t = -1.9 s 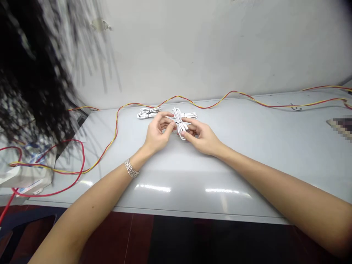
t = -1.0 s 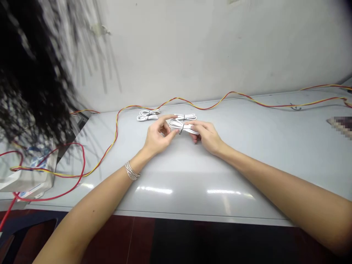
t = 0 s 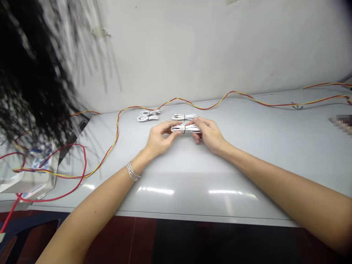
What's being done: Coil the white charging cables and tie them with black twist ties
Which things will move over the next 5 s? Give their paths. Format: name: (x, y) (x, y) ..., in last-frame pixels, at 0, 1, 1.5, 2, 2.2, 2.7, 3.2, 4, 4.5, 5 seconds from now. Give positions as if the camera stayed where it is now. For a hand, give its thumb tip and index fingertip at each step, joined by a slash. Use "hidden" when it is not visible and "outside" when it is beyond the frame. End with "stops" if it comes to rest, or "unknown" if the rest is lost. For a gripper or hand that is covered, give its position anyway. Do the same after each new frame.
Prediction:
white charging cable: (185, 128) (185, 130) (187, 131) (186, 132) (187, 130) (188, 131) (189, 126) (170, 118) (170, 126) (168, 124)
white charging cable: (184, 117) (184, 117) (184, 117) (184, 117) (184, 117) (184, 117) (184, 117) (184, 117) (184, 117) (191, 119)
left hand: (181, 132)/(182, 124) (180, 130)/(182, 129) (185, 137)/(181, 131) (185, 136)/(181, 136) (186, 136)/(180, 137) (186, 135)/(183, 138) (184, 129)/(182, 128) (174, 128)/(174, 120) (161, 125)/(164, 117) (163, 130)/(164, 123)
right hand: (191, 118)/(187, 127) (189, 121)/(187, 127) (189, 123)/(190, 129) (188, 124)/(190, 131) (188, 121)/(191, 130) (189, 124)/(192, 130) (190, 118)/(192, 119) (193, 125)/(189, 118) (198, 125)/(194, 114) (198, 124)/(197, 122)

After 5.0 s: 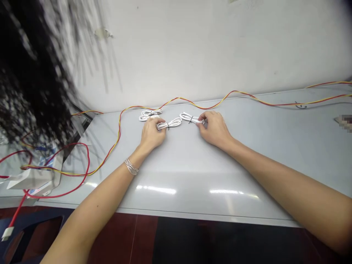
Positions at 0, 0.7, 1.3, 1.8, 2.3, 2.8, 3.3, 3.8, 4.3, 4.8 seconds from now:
white charging cable: (168, 124) (156, 121) stops
white charging cable: (191, 119) (177, 121) (179, 126) (175, 127) (176, 129) (177, 137) (172, 133) (172, 130) (172, 134) (178, 123)
black twist tie: (191, 119) (178, 121) (179, 129) (177, 129) (178, 133) (181, 138) (177, 132) (177, 130) (163, 115) (170, 126)
left hand: (164, 129)/(165, 123) (175, 127)/(174, 125) (180, 132)/(178, 123) (175, 132)/(177, 128) (178, 133)/(177, 134) (180, 135)/(177, 139) (179, 132)/(175, 136) (176, 131)/(173, 133) (161, 117)/(159, 120) (169, 122)/(167, 128)
right hand: (199, 124)/(198, 122) (186, 126)/(190, 125) (174, 142)/(178, 132) (176, 143)/(180, 135) (180, 140)/(183, 134) (184, 128)/(185, 130) (176, 142)/(185, 111) (175, 141)/(179, 142) (177, 145)/(183, 146) (179, 132)/(184, 133)

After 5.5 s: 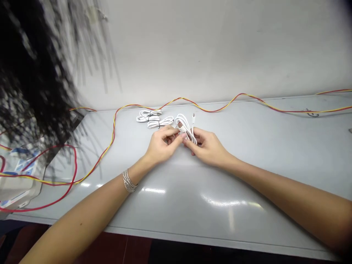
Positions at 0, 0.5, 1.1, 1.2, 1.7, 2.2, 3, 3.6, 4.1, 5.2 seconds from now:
white charging cable: (186, 128) (185, 135) (178, 131) (176, 133) (179, 136) (172, 128) (173, 127) (171, 132) (174, 135) (178, 138)
left hand: (185, 134)/(185, 137) (189, 144)/(186, 147) (185, 133)/(178, 141) (184, 131)/(177, 141) (187, 138)/(181, 144) (179, 127)/(174, 136) (179, 136)/(176, 129) (180, 131)/(173, 131) (174, 133)/(182, 136) (178, 134)/(185, 132)
right hand: (183, 140)/(187, 143) (183, 147)/(183, 146) (178, 149)/(185, 151) (179, 147)/(182, 149) (181, 146)/(184, 151) (179, 149)/(184, 149) (183, 148)/(179, 144) (185, 144)/(184, 131) (184, 140)/(183, 142) (186, 139)/(188, 140)

